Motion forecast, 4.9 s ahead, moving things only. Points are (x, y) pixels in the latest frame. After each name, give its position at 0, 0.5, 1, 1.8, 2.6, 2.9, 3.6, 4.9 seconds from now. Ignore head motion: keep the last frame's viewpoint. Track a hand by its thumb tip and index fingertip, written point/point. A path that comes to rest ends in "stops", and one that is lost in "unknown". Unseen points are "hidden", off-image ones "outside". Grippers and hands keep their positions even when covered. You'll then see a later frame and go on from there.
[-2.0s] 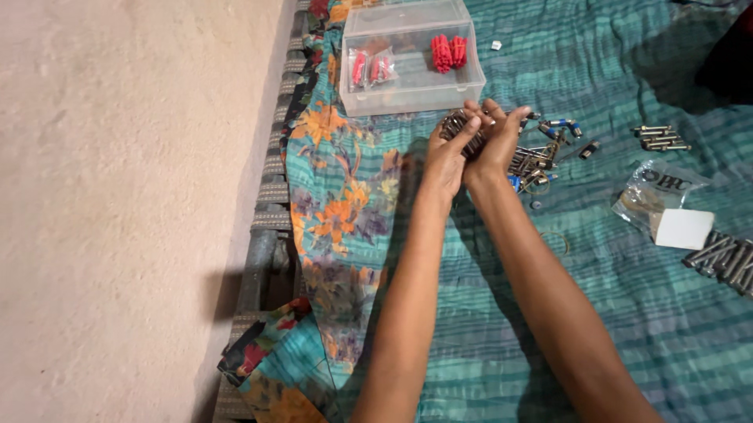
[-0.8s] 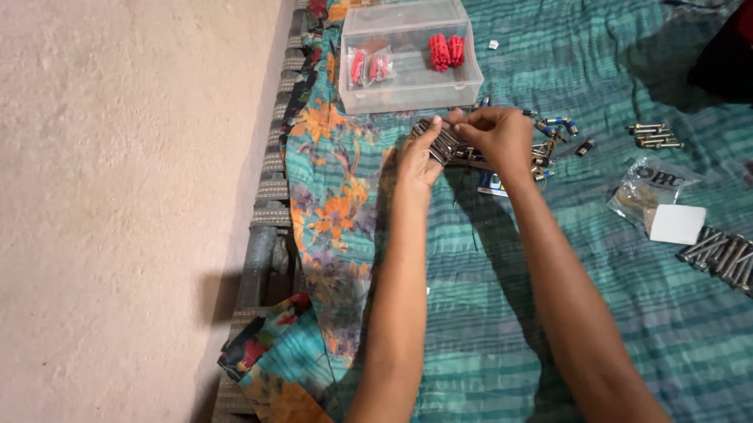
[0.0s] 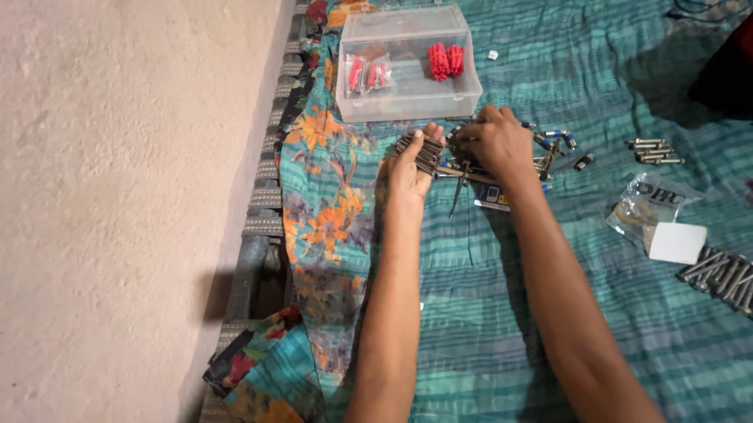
bundle of long metal screws: (421, 152) (423, 151) (417, 152) (419, 155) (435, 149) (432, 148) (427, 148) (459, 128)
left hand: (419, 134)/(421, 132) (425, 134)/(425, 132) (417, 134)/(420, 134) (416, 136)/(417, 134) (440, 133)/(437, 128) (433, 131)/(431, 129) (428, 131)/(426, 125) (466, 112)/(463, 108)
right hand: (466, 147)/(464, 139) (492, 111)/(496, 107) (458, 137)/(464, 127) (461, 136)/(466, 130) (460, 133)/(461, 123) (446, 121)/(455, 115) (492, 94)/(462, 94) (506, 132)/(527, 123)

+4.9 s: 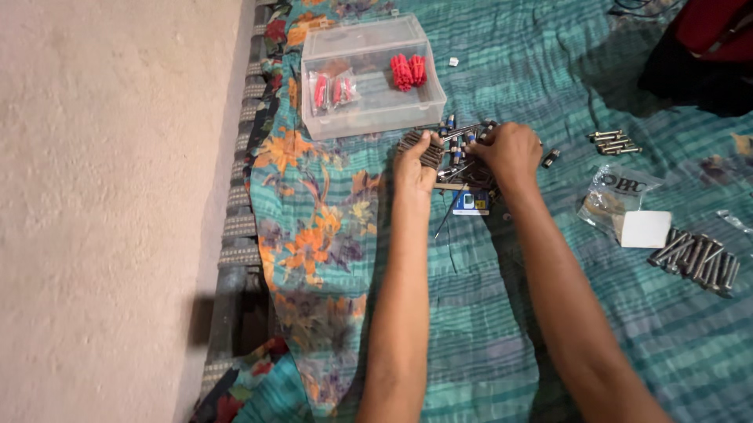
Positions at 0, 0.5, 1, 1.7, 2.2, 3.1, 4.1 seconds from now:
bundle of long metal screws: (422, 149) (427, 149) (427, 145) (446, 135) (436, 132) (409, 133) (384, 143)
left hand: (428, 133)/(424, 130) (430, 133)/(426, 127) (433, 130)/(430, 125) (451, 120)/(445, 113) (440, 117)/(433, 109) (410, 122)/(403, 117) (382, 129)/(377, 127)
right hand: (469, 149)/(488, 139) (465, 153)/(482, 145) (483, 133)/(491, 128) (455, 121)/(459, 103) (524, 82)/(487, 77) (463, 129)/(452, 119) (439, 114)/(435, 115)

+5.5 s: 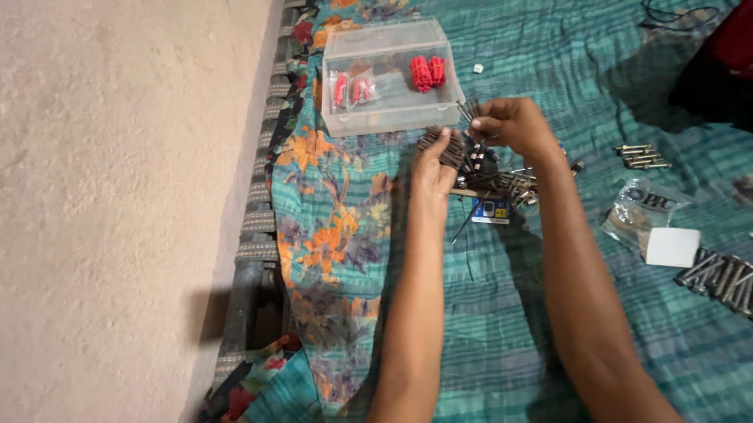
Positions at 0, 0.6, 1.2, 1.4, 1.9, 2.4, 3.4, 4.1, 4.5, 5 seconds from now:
bundle of long metal screws: (442, 147) (453, 146) (469, 136) (473, 141) (465, 146) stops
left hand: (446, 131)/(439, 127) (456, 128)/(450, 122) (477, 126)/(476, 115) (481, 128)/(474, 121) (474, 132)/(466, 129) stops
right hand: (477, 122)/(476, 124) (462, 132)/(463, 120) (513, 78)/(475, 84) (547, 82)/(526, 100) (526, 156)/(543, 148) (511, 150)/(528, 142) (495, 123)/(493, 128) (523, 133)/(523, 125) (545, 158)/(560, 146) (565, 117)/(569, 115)

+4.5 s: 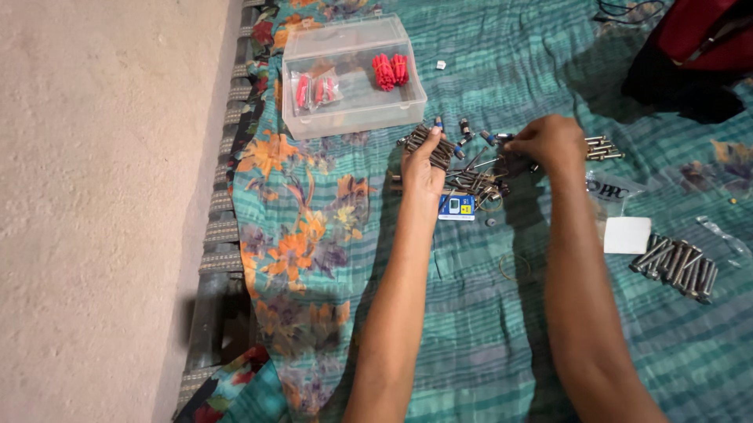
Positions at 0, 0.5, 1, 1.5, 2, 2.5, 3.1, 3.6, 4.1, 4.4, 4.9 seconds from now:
left hand: (437, 132)/(427, 130) (436, 130)/(426, 127) (455, 129)/(445, 124) (448, 125)/(443, 119) (445, 126)/(438, 120) (446, 126)/(437, 119) (433, 127)/(427, 122) (441, 127)/(436, 121) (436, 118)/(432, 113) (434, 118)/(432, 113) (422, 121)/(418, 117)
right hand: (509, 152)/(523, 139) (524, 110)/(527, 109) (495, 101)/(491, 104) (459, 120)/(457, 120) (457, 123)/(454, 126) (453, 115)/(457, 117) (487, 160)/(480, 148) (450, 129)/(456, 126) (474, 105)/(465, 93) (487, 108)/(484, 81) (467, 133)/(467, 135)

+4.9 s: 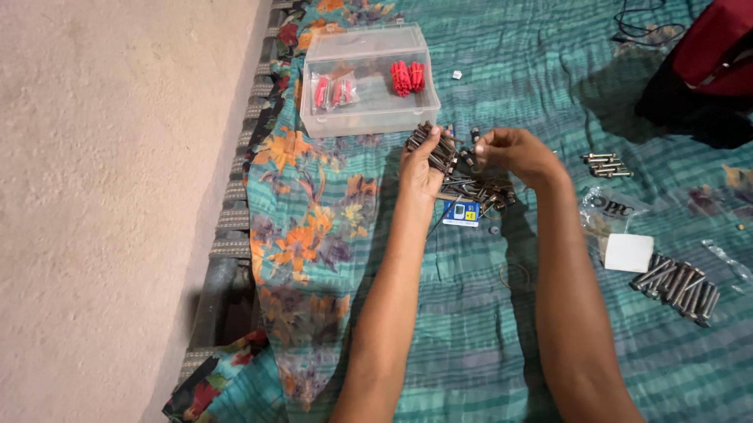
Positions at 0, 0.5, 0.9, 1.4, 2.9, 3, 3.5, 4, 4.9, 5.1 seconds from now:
bundle of long metal screws: (431, 147) (435, 148) (437, 147) (457, 145) (467, 158) (465, 161) (463, 165) (458, 166) (479, 157) (479, 166)
left hand: (437, 130)/(434, 126) (440, 133)/(437, 128) (440, 131)/(435, 125) (469, 130)/(465, 122) (465, 189)/(456, 108) (465, 192)/(457, 108) (468, 197)/(450, 118) (468, 193)/(453, 107) (497, 163)/(474, 126) (484, 133)/(461, 121)
right hand: (479, 146)/(479, 148) (480, 120)/(477, 116) (479, 106)/(475, 99) (503, 101)/(498, 100) (452, 165)/(457, 156) (453, 165)/(456, 158) (452, 164)/(451, 164) (456, 162)/(452, 163) (496, 137)/(493, 139) (489, 136)/(487, 141)

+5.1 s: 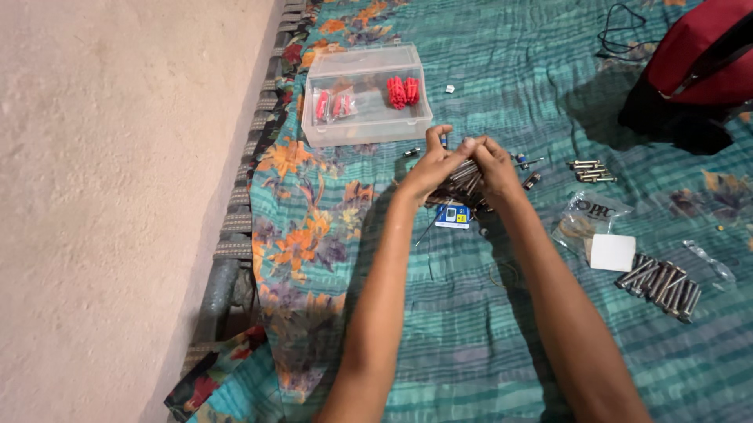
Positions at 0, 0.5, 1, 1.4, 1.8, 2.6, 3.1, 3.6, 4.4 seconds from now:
bundle of long metal screws: (465, 174) (463, 177) (474, 166) (475, 152) (466, 152) (406, 140) (411, 141) (398, 135) (406, 124)
left hand: (468, 142)/(447, 130) (459, 136)/(455, 135) (463, 129)/(461, 140) (477, 128)/(473, 123) (452, 126)/(458, 130) (393, 130)/(402, 138) (399, 129)/(418, 133) (386, 133)/(412, 138) (367, 112)/(386, 116)
right hand: (474, 145)/(472, 149) (471, 147)/(469, 152) (491, 135)/(489, 143) (497, 130)/(497, 137) (484, 137)/(487, 146) (453, 171)/(444, 168) (445, 200)/(439, 198) (426, 204)/(413, 201) (425, 148)/(428, 120)

